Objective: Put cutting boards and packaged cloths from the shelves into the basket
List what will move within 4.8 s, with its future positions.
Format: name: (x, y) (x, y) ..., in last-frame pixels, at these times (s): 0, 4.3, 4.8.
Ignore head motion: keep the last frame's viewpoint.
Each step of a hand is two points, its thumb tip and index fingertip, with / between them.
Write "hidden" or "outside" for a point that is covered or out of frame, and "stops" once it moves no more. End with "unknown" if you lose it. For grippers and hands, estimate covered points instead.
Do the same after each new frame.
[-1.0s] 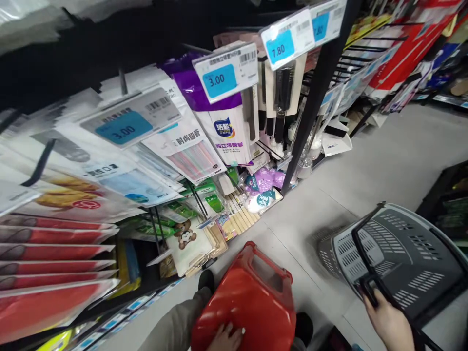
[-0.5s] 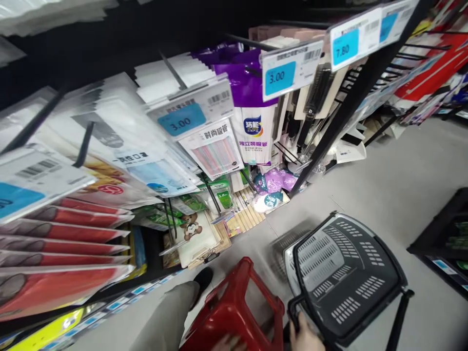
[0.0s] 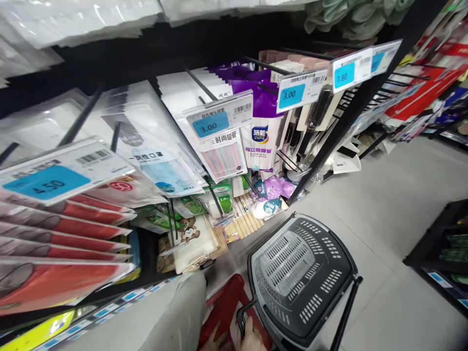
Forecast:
red plastic stool: (228, 317) outside outside
cream cutting board with bear print: (194, 242) (167, 269) (178, 313)
left hand: outside (157, 296)/(160, 284) unknown

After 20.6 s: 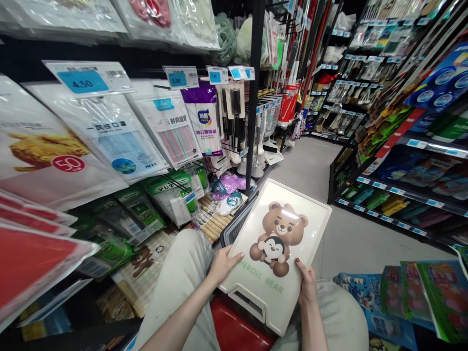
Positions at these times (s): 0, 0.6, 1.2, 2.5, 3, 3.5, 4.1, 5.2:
cream cutting board with bear print: (274, 253) (274, 253) (275, 253) (265, 234) (238, 255) (248, 250) (264, 247) (266, 242)
left hand: (243, 254)/(242, 252) (243, 253)/(243, 252) (244, 252)/(242, 251) (248, 264)/(256, 248) unknown
right hand: (296, 259)/(294, 254) (296, 259)/(293, 254) (297, 259)/(294, 254) (252, 261)/(257, 251) (238, 265)/(240, 251) (278, 258)/(276, 256) (286, 258)/(286, 255) (288, 260)/(287, 256)

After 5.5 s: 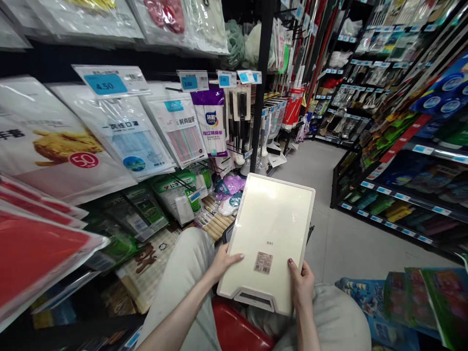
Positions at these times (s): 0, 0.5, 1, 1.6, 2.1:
cream cutting board with bear print: (269, 243) (269, 243) (261, 251) (261, 254) (264, 261)

